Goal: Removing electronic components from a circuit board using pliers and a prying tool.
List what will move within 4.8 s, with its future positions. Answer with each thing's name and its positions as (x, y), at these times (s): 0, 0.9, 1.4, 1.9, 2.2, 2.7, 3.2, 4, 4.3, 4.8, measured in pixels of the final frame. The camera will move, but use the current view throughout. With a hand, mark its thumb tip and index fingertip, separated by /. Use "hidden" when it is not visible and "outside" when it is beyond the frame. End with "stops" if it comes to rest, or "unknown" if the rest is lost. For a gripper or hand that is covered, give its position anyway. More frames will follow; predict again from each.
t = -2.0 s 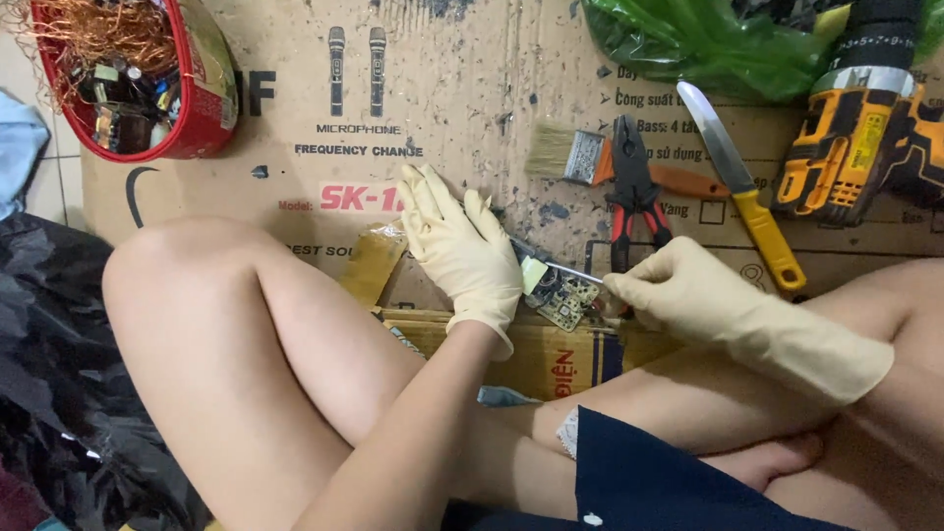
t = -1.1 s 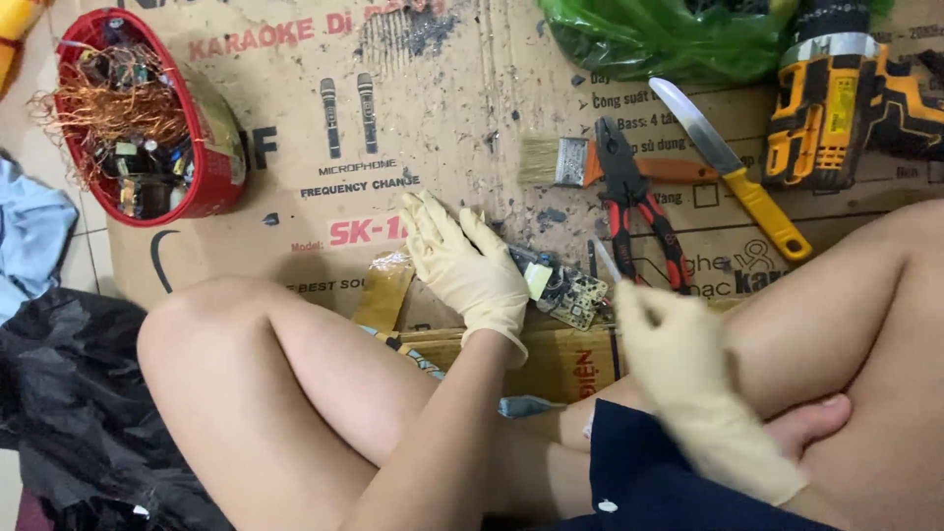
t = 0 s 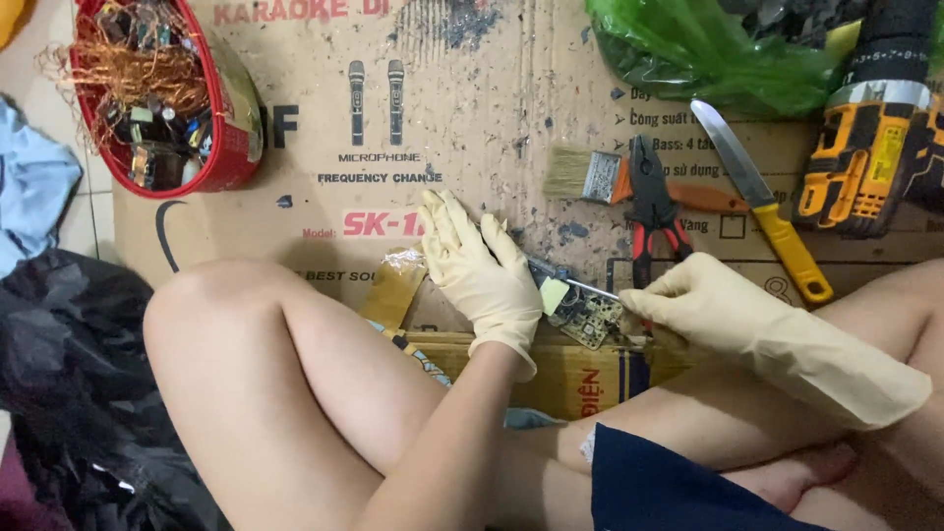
circuit board: (562, 299) (559, 302) (538, 266) (558, 294) (561, 294) (562, 291) (560, 290) (556, 289) (557, 287) (572, 284)
wooden-handled metal prying tool: (615, 298) (601, 307) (553, 272) (609, 295) (626, 290) (617, 298) (623, 269) (606, 298) (604, 300) (698, 188)
left hand: (492, 219)/(446, 191) (492, 216)/(441, 188) (497, 215)/(449, 188) (491, 216)/(447, 188) (490, 215)/(446, 187) (489, 212)/(444, 186) (490, 210)/(444, 183) (489, 204)/(440, 179) (489, 201)/(444, 173) (495, 194)/(448, 167)
right hand: (629, 308)/(648, 350) (602, 315)/(611, 332) (548, 287)/(551, 295) (623, 303)/(629, 331) (640, 309)/(644, 312) (632, 306)/(629, 323) (637, 266)/(666, 280) (618, 309)/(640, 338) (604, 311)/(627, 334) (690, 197)/(690, 218)

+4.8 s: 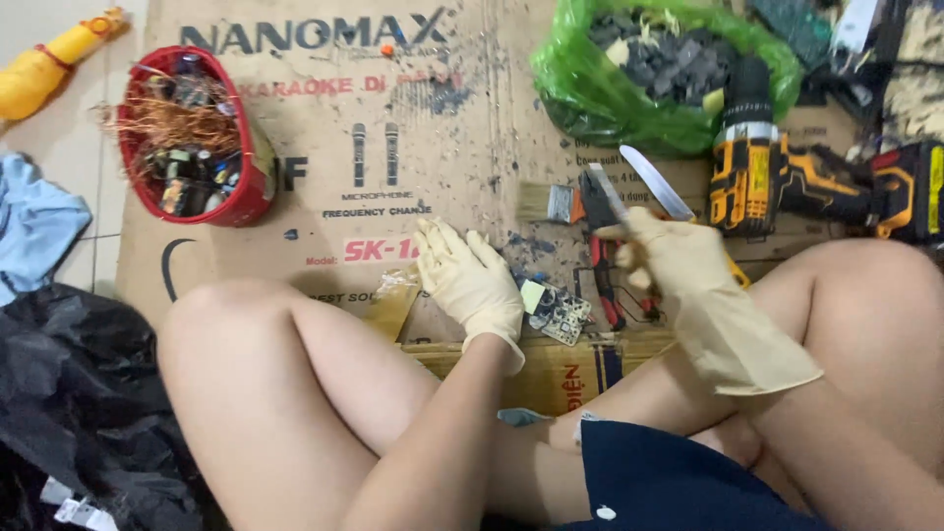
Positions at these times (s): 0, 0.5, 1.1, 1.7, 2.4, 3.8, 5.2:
circuit board: (543, 304) (554, 296) (556, 301) (539, 294) (540, 291) (536, 274) (515, 258)
wooden-handled metal prying tool: (619, 209) (704, 241) stops
left hand: (476, 236)/(438, 217) (491, 238)/(427, 227) (480, 234)/(453, 218) (475, 231)/(465, 245) (485, 259)/(477, 269) (457, 251)/(461, 261) (455, 247)/(454, 254)
right hand: (616, 217)/(620, 239) (574, 255)/(564, 239) (577, 261)/(571, 247) (548, 279)/(541, 261) (561, 252)/(545, 251) (564, 245)/(543, 240) (519, 308)/(537, 254)

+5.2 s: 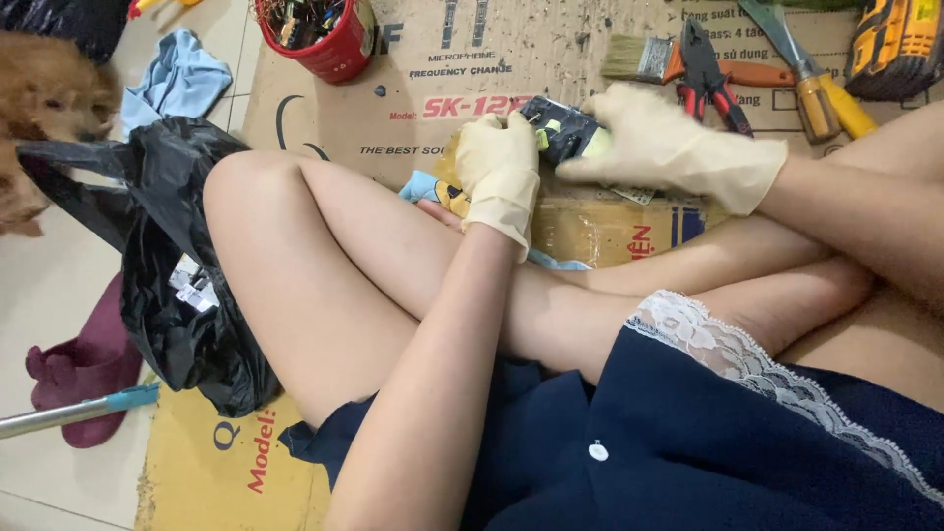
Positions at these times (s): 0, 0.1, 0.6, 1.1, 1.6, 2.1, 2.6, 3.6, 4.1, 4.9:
circuit board: (575, 140) (568, 137) (587, 113) (576, 90) (549, 116) (558, 127) (550, 125) (523, 103) (516, 104) (538, 104)
red and black pliers: (704, 80) (704, 80) (704, 80) (704, 80) (704, 80) (693, 106) (729, 93) (747, 29) (654, 100) (643, 123)
left hand: (515, 118)/(517, 137) (512, 117)/(513, 137) (521, 103)/(513, 118) (596, 80)/(578, 104) (522, 87)/(534, 85) (539, 69)/(565, 90) (512, 69)/(544, 92) (504, 34)/(517, 65) (484, 50)/(497, 74) (509, 46)/(523, 66)
right hand: (569, 176)/(597, 131) (565, 173)/(599, 132) (571, 148)/(613, 121) (573, 134)/(605, 97) (684, 121)/(744, 134) (665, 167)/(714, 155) (705, 107)/(729, 127) (736, 48)/(729, 73) (701, 151)/(711, 142) (683, 165)/(696, 147)

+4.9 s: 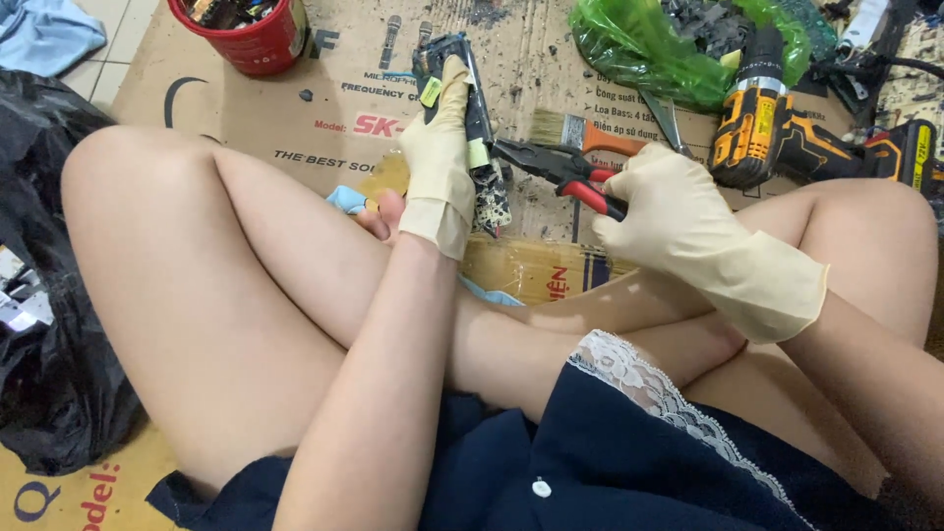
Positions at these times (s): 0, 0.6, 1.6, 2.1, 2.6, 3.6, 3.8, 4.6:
circuit board: (475, 136) (475, 137) (502, 67) (540, 86) (489, 120) (498, 153) (503, 157) (496, 71)
red and black pliers: (572, 176) (556, 179) (543, 184) (642, 158) (620, 171) (589, 179) (587, 180) (572, 200)
left hand: (457, 72)/(463, 95) (457, 78)/(465, 101) (534, 79)/(507, 59) (566, 115)/(542, 88) (472, 64)/(480, 82) (472, 92)/(473, 118) (478, 90)/(478, 120) (520, 66)/(500, 58)
right hand: (605, 220)/(614, 206) (601, 231)/(605, 213) (607, 224)/(581, 216) (665, 192)/(647, 174) (653, 223)/(569, 204) (636, 211)/(631, 159) (629, 210)/(632, 164) (646, 253)/(596, 242)

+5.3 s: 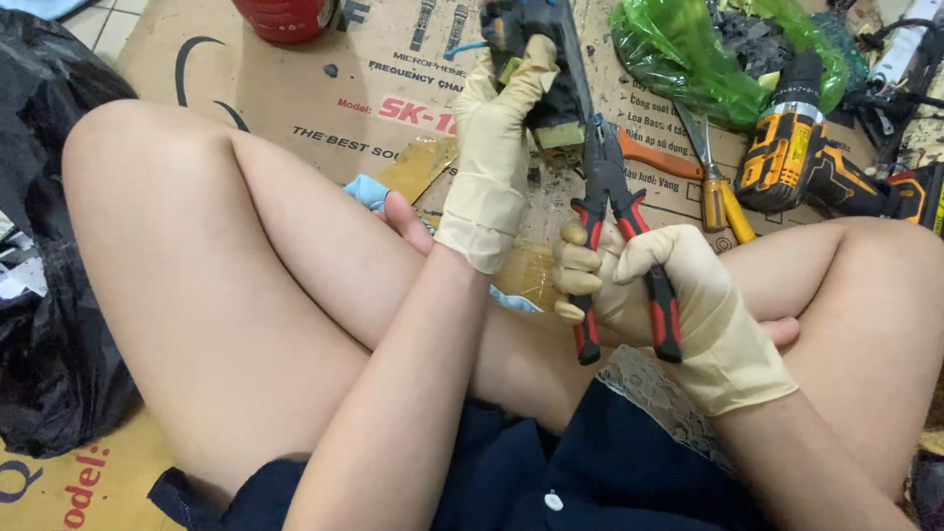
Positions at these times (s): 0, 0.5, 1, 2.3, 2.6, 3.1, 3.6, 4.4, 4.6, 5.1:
circuit board: (543, 71) (624, 92) (626, 136) (523, 132) (533, 147) (549, 160) (561, 94) (610, 80) (557, 127) (539, 133)
red and black pliers: (612, 218) (693, 206) (691, 207) (607, 234) (633, 213) (670, 219) (671, 190) (639, 171) (622, 216) (638, 218)
left hand: (543, 67)/(530, 46) (621, 126)/(619, 47) (565, 193)/(573, 159) (532, 101)/(565, 115) (529, 69)/(553, 71) (555, 123)/(557, 73) (558, 125)/(538, 59) (542, 162)/(532, 118) (547, 153)/(534, 116) (541, 110)/(545, 98)
right hand: (632, 273)/(613, 238) (716, 256)/(706, 222) (685, 261)/(658, 225) (631, 294)/(594, 275) (701, 251)/(667, 236) (728, 263)/(695, 245) (669, 245)/(649, 221) (630, 224)/(611, 193) (643, 280)/(611, 253) (681, 278)/(639, 269)

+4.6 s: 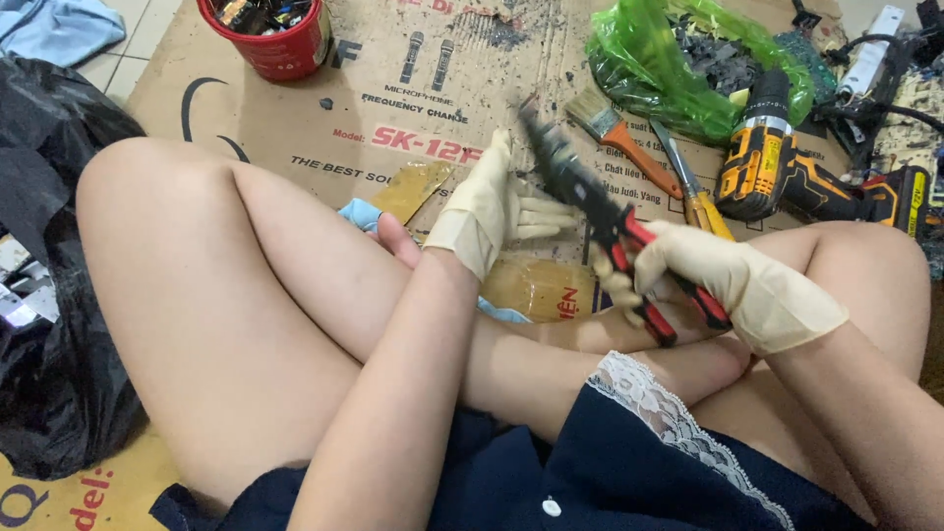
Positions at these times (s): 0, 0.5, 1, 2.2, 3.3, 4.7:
circuit board: (549, 150) (532, 156) (564, 118) (504, 182) (503, 160) (514, 186)
red and black pliers: (617, 230) (632, 231) (650, 230) (716, 97) (619, 170) (619, 170)
left hand: (543, 174)/(529, 140) (533, 136)/(537, 124) (560, 173)/(568, 92) (505, 148)/(513, 99) (482, 102)/(481, 127) (476, 131)/(488, 159)
right hand: (642, 291)/(608, 266) (679, 287)/(637, 280) (682, 280)/(634, 257) (738, 99)/(738, 94) (521, 229)/(541, 216) (549, 199)/(540, 234)

